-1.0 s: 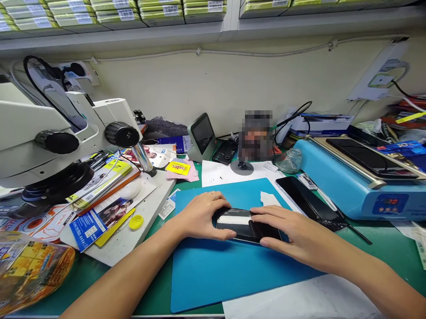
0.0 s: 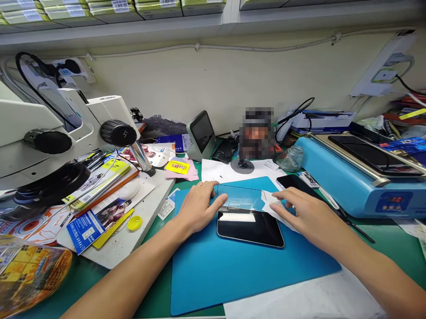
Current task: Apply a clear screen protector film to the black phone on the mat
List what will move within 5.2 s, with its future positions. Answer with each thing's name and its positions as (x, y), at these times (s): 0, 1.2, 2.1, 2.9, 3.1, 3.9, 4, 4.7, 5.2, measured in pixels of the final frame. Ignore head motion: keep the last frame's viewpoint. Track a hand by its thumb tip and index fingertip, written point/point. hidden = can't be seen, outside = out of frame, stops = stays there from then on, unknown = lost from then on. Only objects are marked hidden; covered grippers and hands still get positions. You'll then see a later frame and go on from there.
white cleaning cloth: (274, 206) (268, 229) (268, 222) (242, 225) (245, 229) (267, 225) (268, 216) (270, 223) (272, 224)
left hand: (225, 194)/(221, 186) (220, 205)/(224, 212) (219, 205)/(224, 210) (219, 203)/(224, 209) (218, 203)/(223, 210) (222, 205)/(223, 211) stops
right hand: (271, 202)/(269, 197) (258, 282)/(254, 227) (243, 260)/(245, 215) (220, 277)/(223, 225) (222, 291)/(227, 239) (245, 265)/(249, 216) (246, 254)/(249, 211) (252, 264)/(256, 220) (262, 257)/(255, 228)

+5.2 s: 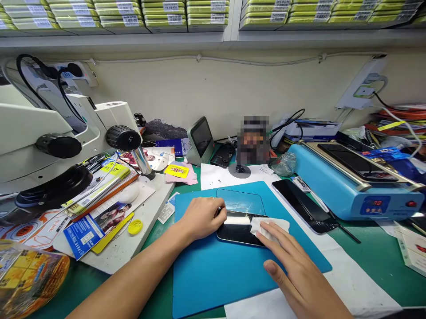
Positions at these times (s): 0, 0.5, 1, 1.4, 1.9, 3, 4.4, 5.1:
white cleaning cloth: (268, 227) (267, 227) (261, 228) (261, 223) (256, 219) (253, 230) (260, 220) (244, 218)
left hand: (222, 209)/(222, 215) (220, 206)/(218, 217) (220, 204)/(216, 214) (221, 204)/(217, 214) (223, 204)/(217, 215) (216, 200)/(214, 216) stops
right hand: (260, 259)/(253, 231) (262, 263)/(254, 232) (250, 268)/(253, 225) (245, 259)/(249, 218) (241, 257)/(243, 217) (234, 269)/(239, 223) (250, 258)/(252, 215) (218, 262)/(231, 215)

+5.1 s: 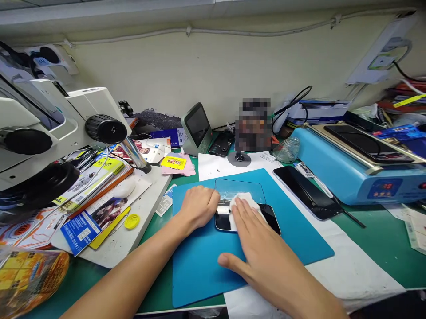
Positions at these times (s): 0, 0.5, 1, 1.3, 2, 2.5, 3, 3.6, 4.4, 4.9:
clear screen protector: (240, 191) (240, 191) (240, 191) (240, 191) (240, 191) (240, 191) (240, 191) (239, 190) (245, 216) (245, 218)
white cleaning cloth: (244, 208) (234, 224) (258, 209) (231, 205) (265, 209) (242, 224) (293, 189) (300, 189) stops
left hand: (213, 193)/(211, 208) (211, 194)/(210, 210) (212, 194)/(210, 210) (212, 195)/(210, 210) (212, 194)/(210, 210) (213, 194)/(210, 210) (211, 192)/(210, 208) (213, 180)/(214, 177) (239, 227)/(240, 205) (236, 235)/(241, 201)
right hand: (218, 253)/(231, 205) (212, 288)/(222, 223) (238, 254)/(244, 204) (203, 259)/(218, 203) (252, 253)/(254, 205) (233, 279)/(229, 222) (280, 200)/(275, 181) (249, 179)/(254, 181) (272, 228)/(263, 208) (267, 235)/(260, 206)

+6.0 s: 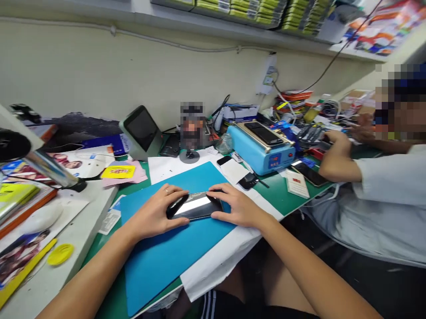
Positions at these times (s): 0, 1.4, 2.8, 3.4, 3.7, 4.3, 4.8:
clear screen protector: (195, 206) (201, 211) (189, 204) stops
left hand: (190, 219)/(192, 193) (189, 218)/(193, 197) (185, 222)/(183, 193) stops

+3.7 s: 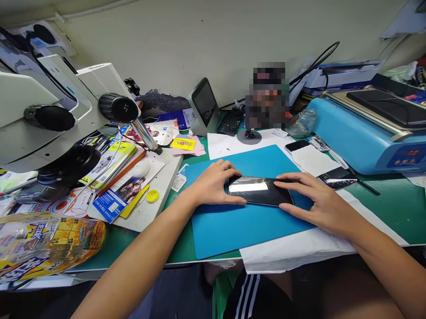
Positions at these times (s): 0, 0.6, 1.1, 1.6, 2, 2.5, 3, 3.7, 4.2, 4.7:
white cleaning cloth: (313, 160) (313, 160) (313, 160) (313, 160) (313, 160) (312, 159) (278, 186) (261, 181) (259, 183) (267, 186)
right hand: (282, 204)/(273, 185) (281, 204)/(271, 185) (282, 205)/(272, 184) (282, 205)/(272, 180) (282, 206)/(272, 182) (307, 168)/(309, 155) (294, 189)/(288, 193) (272, 192)/(262, 193) (254, 206)/(249, 189) (258, 210)/(255, 196)

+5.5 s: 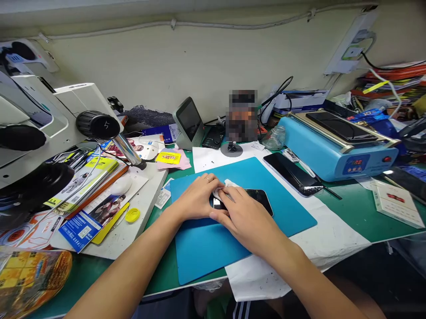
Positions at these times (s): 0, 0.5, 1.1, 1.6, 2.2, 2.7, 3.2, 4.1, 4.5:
white cleaning cloth: (228, 188) (231, 196) (262, 200) (261, 206) (262, 206) (266, 203) (265, 202) (255, 196) (255, 196)
left hand: (229, 210)/(227, 192) (230, 212)/(228, 192) (219, 198)/(226, 192) (219, 200)/(225, 191) (222, 202)/(226, 192) (222, 200)/(226, 192) (222, 201)/(226, 192) (222, 195)/(226, 192) (221, 196)/(226, 192)
right hand: (212, 215)/(216, 198) (214, 224)/(218, 202) (253, 230)/(253, 204) (251, 235)/(253, 207) (248, 231)/(251, 200) (250, 228)/(255, 199) (250, 228)/(254, 199) (239, 229)/(244, 198) (247, 223)/(244, 195)

